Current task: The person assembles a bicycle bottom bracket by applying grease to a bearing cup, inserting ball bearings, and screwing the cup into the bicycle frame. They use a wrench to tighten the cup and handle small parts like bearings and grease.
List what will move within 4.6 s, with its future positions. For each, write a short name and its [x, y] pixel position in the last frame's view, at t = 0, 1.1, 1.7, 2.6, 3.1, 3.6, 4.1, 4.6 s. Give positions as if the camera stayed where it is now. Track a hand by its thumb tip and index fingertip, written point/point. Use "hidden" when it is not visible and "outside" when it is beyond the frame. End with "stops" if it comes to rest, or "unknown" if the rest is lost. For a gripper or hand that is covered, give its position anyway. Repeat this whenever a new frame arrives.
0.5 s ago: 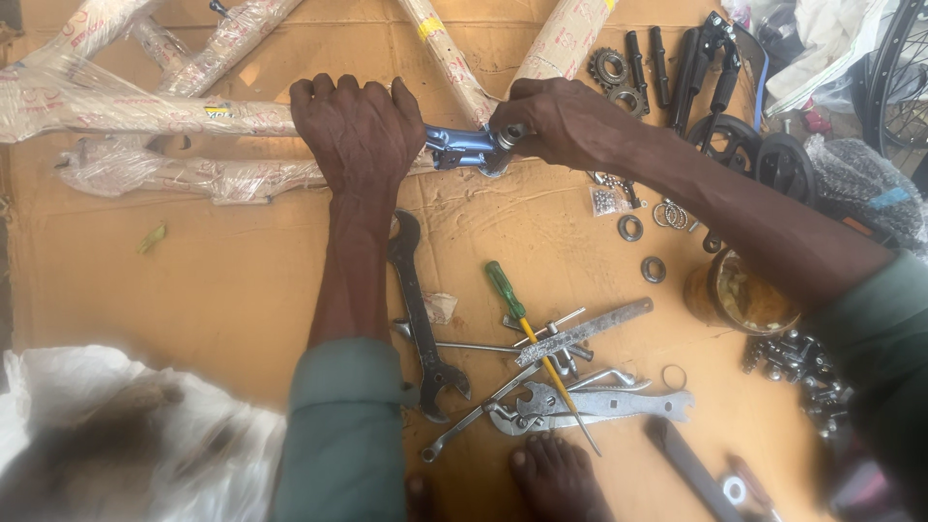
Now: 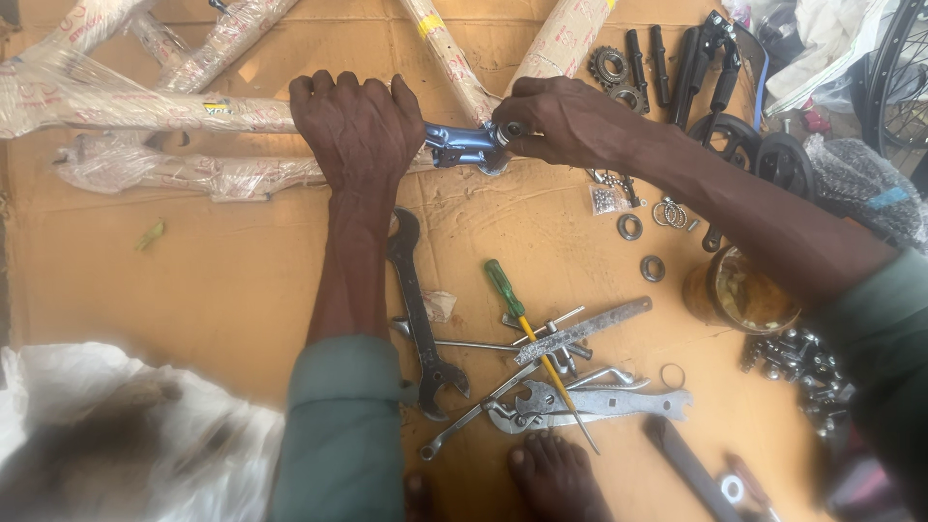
right hand: [512, 154]/[501, 124] [505, 154]/[504, 123] [518, 155]/[504, 124] [513, 156]/[515, 128] [520, 150]/[507, 119] [524, 152]/[499, 124] [514, 154]/[504, 104] [508, 144]/[517, 123]

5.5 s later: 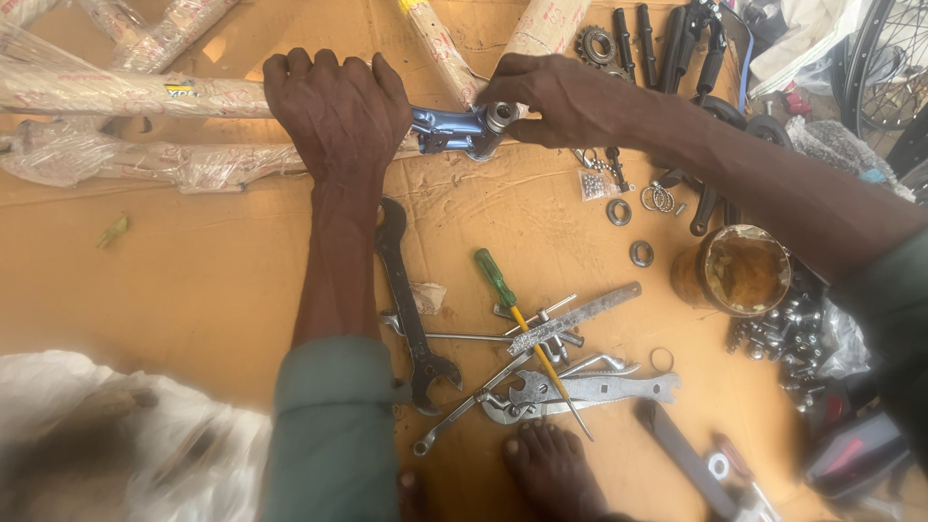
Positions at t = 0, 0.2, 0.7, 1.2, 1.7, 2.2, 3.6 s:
left hand: [369, 56]/[355, 100] [371, 56]/[353, 95] [369, 54]/[349, 96] [369, 55]/[347, 96] [370, 54]/[349, 95] [370, 55]/[350, 96] [366, 54]/[337, 82]
right hand: [510, 133]/[481, 104] [504, 129]/[493, 104] [503, 138]/[486, 110] [500, 140]/[481, 98] [497, 142]/[482, 102] [506, 133]/[480, 103] [490, 133]/[481, 114]

